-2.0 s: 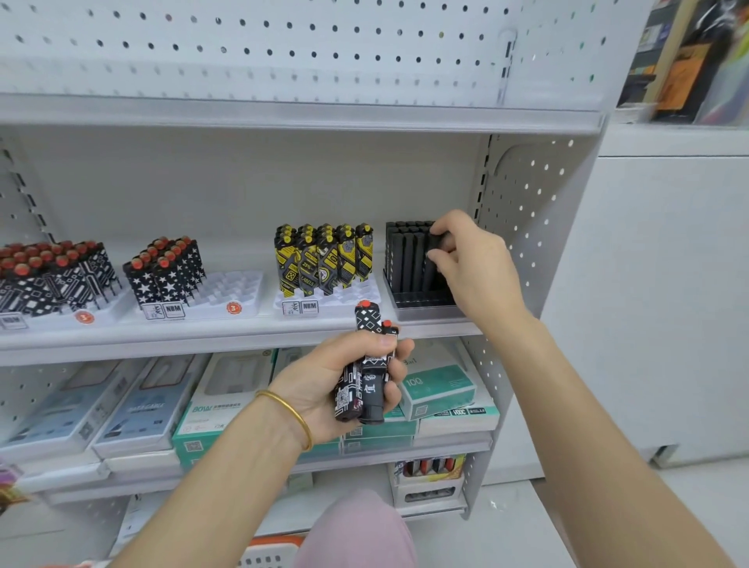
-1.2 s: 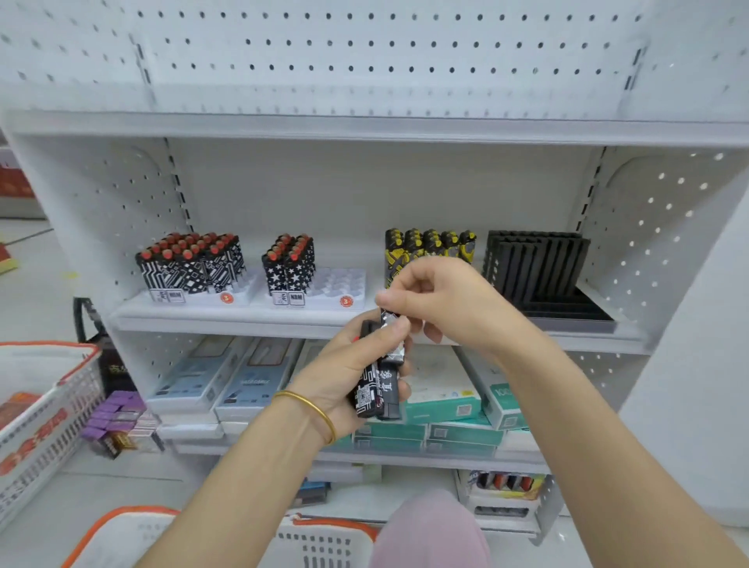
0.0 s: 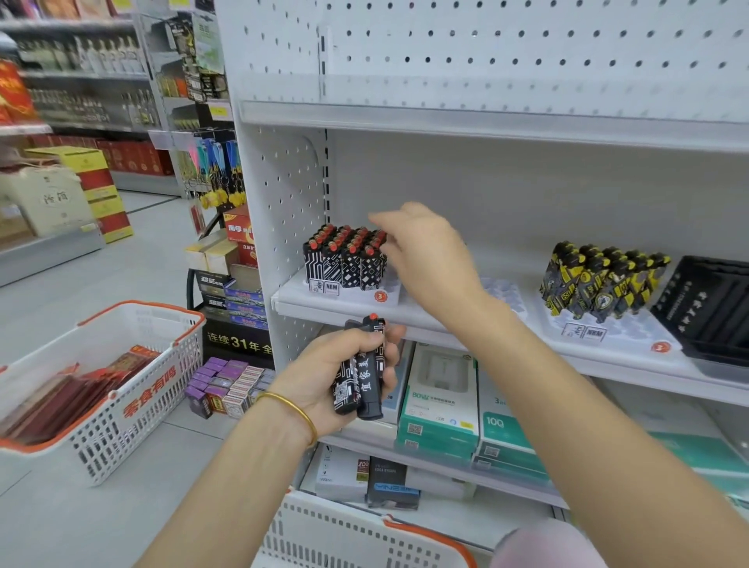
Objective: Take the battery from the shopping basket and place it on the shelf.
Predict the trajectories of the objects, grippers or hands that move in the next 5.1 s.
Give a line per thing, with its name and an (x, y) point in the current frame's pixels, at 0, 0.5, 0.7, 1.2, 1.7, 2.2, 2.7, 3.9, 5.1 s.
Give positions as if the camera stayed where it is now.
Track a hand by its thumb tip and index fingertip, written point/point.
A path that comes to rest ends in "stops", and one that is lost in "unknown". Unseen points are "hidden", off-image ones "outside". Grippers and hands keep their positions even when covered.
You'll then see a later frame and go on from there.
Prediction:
bunch of black and patterned lighters: (360, 375) (359, 360) (359, 342) (353, 349) (343, 352) (341, 352) (341, 353) (359, 332) (468, 400)
line-patterned lighter with red button: (374, 342) (371, 330) (370, 315) (365, 322) (357, 326) (355, 324) (353, 325) (400, 244) (394, 252)
maze-patterned lighter with red button: (346, 388) (349, 372) (353, 353) (344, 360) (331, 364) (328, 362) (330, 362) (348, 341) (455, 407)
left hand: (390, 344)/(404, 333) (385, 327)/(394, 306) (382, 313)/(373, 270) (375, 313)/(366, 278) (368, 324)/(389, 305) (362, 324)/(387, 308) (360, 323)/(381, 312) (386, 303)/(401, 288) (523, 365)/(520, 332)
right hand: (393, 238)/(374, 221) (350, 247)/(372, 237) (361, 250)/(379, 243) (389, 237)/(363, 229) (377, 238)/(352, 238) (380, 241)/(357, 237) (371, 242)/(359, 238) (404, 221)/(394, 216) (543, 318)/(544, 309)

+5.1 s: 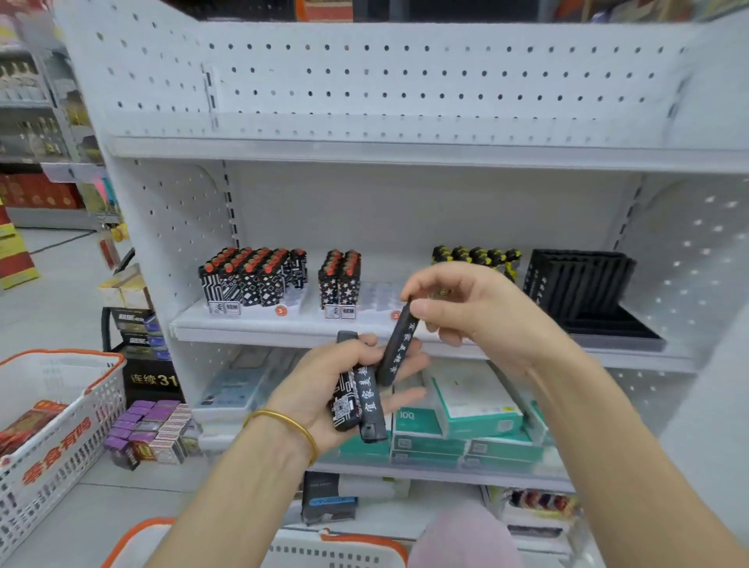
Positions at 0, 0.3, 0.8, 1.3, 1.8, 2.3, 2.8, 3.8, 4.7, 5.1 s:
bunch of black and patterned lighters: (356, 394) (521, 411) (571, 408) (581, 402) (586, 395) (591, 402) (583, 403) (612, 399) hidden hidden
slim black lighter with white lettering: (398, 342) (572, 360) (611, 284) (623, 287) (623, 287) (623, 287) hidden hidden hidden hidden
slim black lighter with white lettering: hidden hidden (595, 402) (609, 393) (634, 384) (637, 336) (627, 289) (640, 290) hidden hidden
slim black lighter with white lettering: hidden hidden hidden hidden hidden hidden (594, 394) (629, 384) (653, 290) (631, 284)
maze-patterned lighter with red button: (344, 402) (523, 415) (566, 417) (576, 418) (584, 403) (593, 405) (585, 407) (617, 407) (600, 386) (616, 389)
left hand: (394, 355)/(402, 328) (547, 372)/(548, 360) (593, 393)/(608, 368) (613, 374)/(625, 365) (608, 349)/(632, 354) (617, 349)/(628, 363) (609, 372)/(629, 367) (656, 359)/(654, 353) (612, 345)/(617, 341) (598, 377)/(599, 346)
right hand: (408, 312)/(402, 304) (560, 339)/(566, 322) (609, 274)/(602, 252) (615, 312)/(601, 294) (633, 409)/(607, 364) (648, 323)/(637, 298) (629, 274)/(628, 254) (618, 336)/(613, 338) (644, 289)/(649, 272) (613, 295)/(630, 253)

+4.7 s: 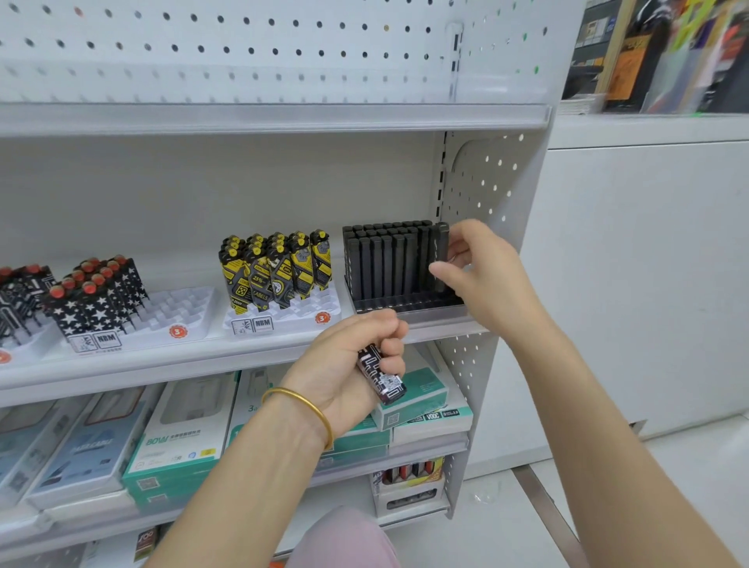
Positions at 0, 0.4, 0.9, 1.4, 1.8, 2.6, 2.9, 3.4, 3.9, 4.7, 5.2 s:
slim black lighter with white lettering: (439, 258) (424, 254) (422, 262) hidden hidden hidden hidden hidden hidden hidden hidden
maze-patterned lighter with red button: (380, 374) (398, 372) (396, 341) (195, 341) outside (22, 297) outside hidden hidden hidden hidden
left hand: (398, 324)/(401, 319) (390, 360)/(387, 327) (395, 324)/(409, 304) (186, 304)/(215, 279) outside/(8, 348) outside/(14, 358) outside outside outside outside outside
right hand: (433, 257)/(436, 240) (414, 267)/(421, 221) (440, 258)/(427, 213) (184, 350)/(152, 294) outside (42, 255)/(2, 247) outside outside outside outside outside

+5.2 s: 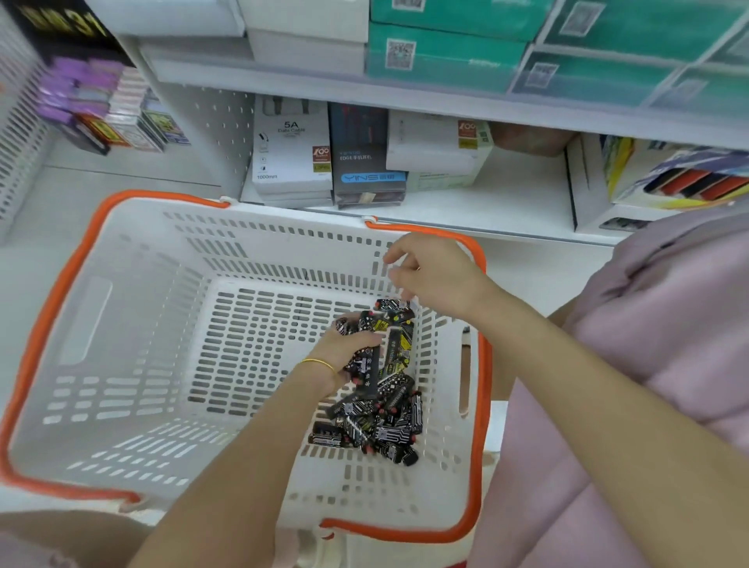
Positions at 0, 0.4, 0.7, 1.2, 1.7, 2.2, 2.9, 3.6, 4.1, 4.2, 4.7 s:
handful of assorted lighters: (360, 349) (312, 316) (255, 259) hidden hidden hidden hidden hidden hidden hidden hidden
yellow and black lighter: hidden (361, 227) (383, 134) hidden hidden hidden hidden hidden hidden hidden hidden
slim black lighter with white lettering: (373, 369) (328, 317) (318, 271) outside outside hidden hidden hidden hidden hidden hidden
left hand: (383, 336)/(374, 326) (355, 260)/(357, 238) (348, 201)/(347, 188) unknown
right hand: (389, 262)/(380, 255) (374, 213)/(353, 193) (431, 114)/(414, 99) unknown

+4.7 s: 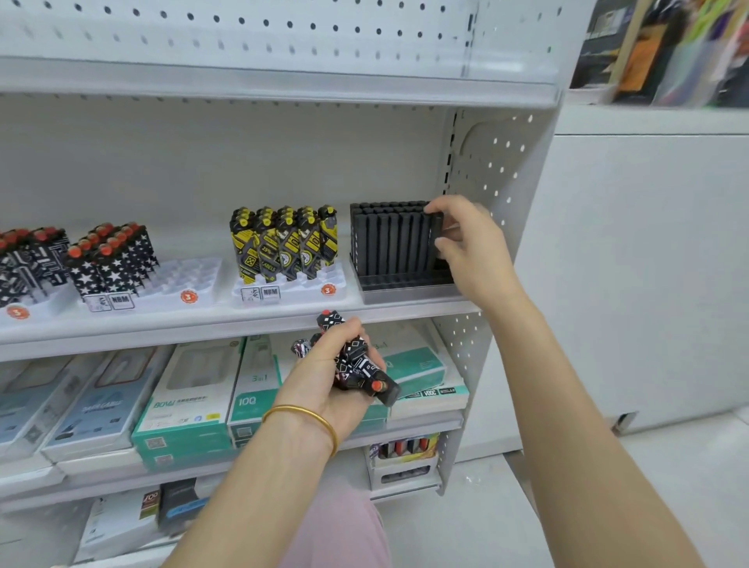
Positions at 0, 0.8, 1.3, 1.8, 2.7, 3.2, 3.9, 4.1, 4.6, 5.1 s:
handful of assorted lighters: (353, 363) (350, 357) (341, 353) (350, 351) (378, 344) (355, 345) (244, 358) (225, 366) (172, 359) (84, 362)
slim black lighter with white lettering: (384, 389) (379, 365) (377, 338) (387, 320) (445, 240) (438, 239) hidden hidden hidden hidden
maze-patterned lighter with red button: (366, 375) (366, 369) (365, 361) (375, 365) (398, 361) (378, 356) (304, 328) (280, 326) (223, 320) (161, 307)
diamond-patterned lighter with red button: (334, 326) (323, 321) (312, 325) (330, 319) (364, 311) (338, 312) (236, 328) (225, 334) (181, 330) (85, 328)
left hand: (368, 320)/(362, 328) (360, 318)/(356, 320) (350, 318)/(359, 318) (371, 320)/(365, 311) (401, 317)/(397, 315) (373, 313)/(382, 311) (278, 330)/(296, 321) (267, 345)/(278, 336) (221, 351)/(218, 331) (140, 342)/(131, 327)
right hand: (447, 242)/(425, 208) (448, 257)/(434, 211) (373, 351)/(373, 331) (396, 333)/(401, 309) (465, 247)/(446, 200) (444, 270)/(420, 233) (332, 314)/(313, 304) (303, 315)/(281, 304) (234, 316)/(216, 281) (177, 294)/(157, 265)

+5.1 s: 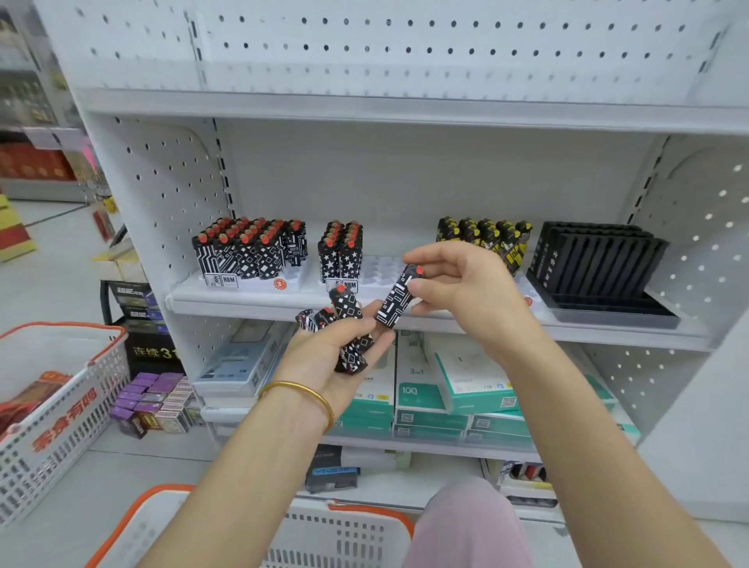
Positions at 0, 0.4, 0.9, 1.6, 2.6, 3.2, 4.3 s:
handful of assorted lighters: (342, 331) (303, 326) (271, 331) (276, 316) (287, 326) (279, 316) (298, 310)
maze-patterned lighter with red button: (399, 296) (339, 259) (293, 245) hidden hidden hidden hidden
diamond-patterned lighter with red button: (345, 305) (311, 301) (284, 306) (292, 286) (291, 254) (285, 245) hidden
diamond-patterned lighter with red button: hidden hidden hidden (284, 333) (306, 322) (300, 307) (285, 254)
black-and-white patterned lighter with red button: hidden hidden hidden hidden (285, 342) (276, 328) hidden
left hand: (381, 323)/(377, 309) (340, 315)/(342, 309) (309, 323)/(308, 312) (311, 300)/(309, 280) (307, 322)/(332, 300) (296, 301)/(321, 282) (304, 337)/(299, 304)
right hand: (411, 287)/(403, 261) (353, 248)/(341, 225) (300, 220)/(281, 213) (285, 277)/(282, 267) (288, 228)/(278, 217) (287, 285)/(284, 275) (272, 236)/(268, 223)

